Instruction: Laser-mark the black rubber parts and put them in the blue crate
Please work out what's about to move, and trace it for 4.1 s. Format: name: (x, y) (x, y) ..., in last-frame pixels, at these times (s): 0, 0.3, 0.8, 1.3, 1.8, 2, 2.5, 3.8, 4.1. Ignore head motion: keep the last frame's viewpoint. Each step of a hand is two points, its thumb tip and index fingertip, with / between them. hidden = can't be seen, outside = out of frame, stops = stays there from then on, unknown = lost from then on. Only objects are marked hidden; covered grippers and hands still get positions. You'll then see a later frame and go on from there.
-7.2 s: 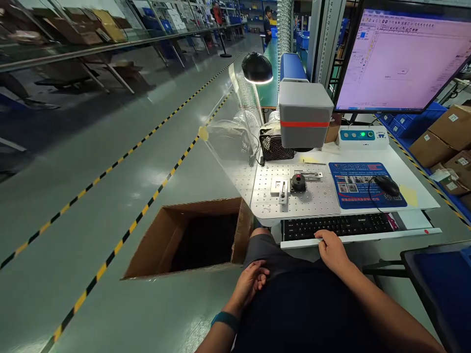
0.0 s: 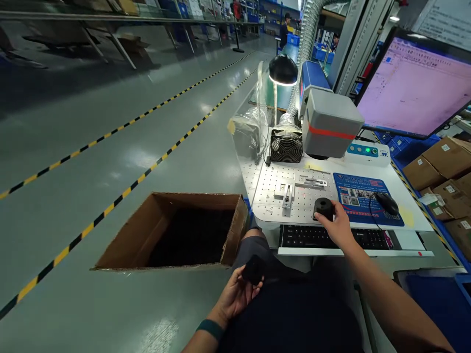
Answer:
black rubber part: (323, 209) (303, 192) (301, 189) (301, 189) (301, 189) stops
right hand: (317, 215)/(324, 205) (299, 198)/(305, 189) (298, 194)/(304, 185) (299, 195)/(306, 185) (300, 195)/(305, 192) (300, 195)/(305, 192) (301, 197)/(310, 187) (321, 246)/(317, 236) (320, 226)/(316, 217)

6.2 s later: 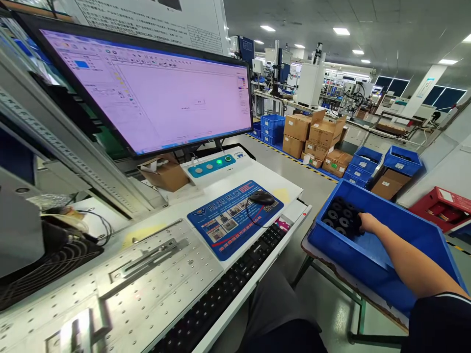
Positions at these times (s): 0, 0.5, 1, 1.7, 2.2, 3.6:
black rubber part: hidden hidden outside outside (119, 309) (124, 307)

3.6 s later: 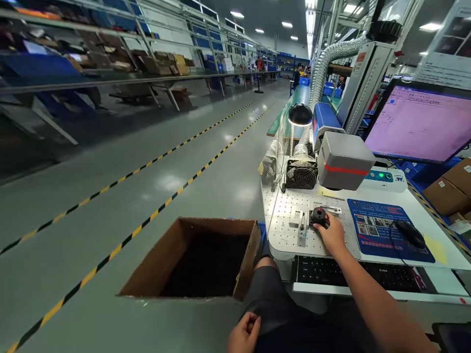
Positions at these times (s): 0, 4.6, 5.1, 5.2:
black rubber part: (319, 217) outside outside outside
right hand: (316, 224)/(323, 213) outside outside outside

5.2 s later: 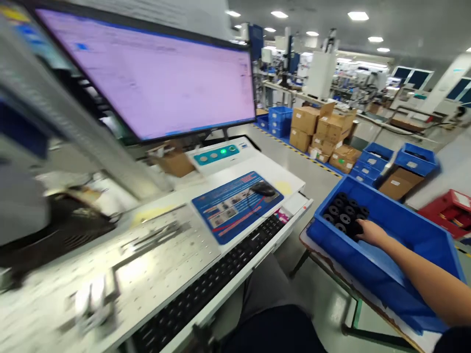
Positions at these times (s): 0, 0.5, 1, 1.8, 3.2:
black rubber part: hidden outside outside (127, 281) (134, 275)
right hand: (363, 236)/(360, 226) outside/(225, 349) outside (118, 299)/(127, 267) (135, 286)/(146, 252)

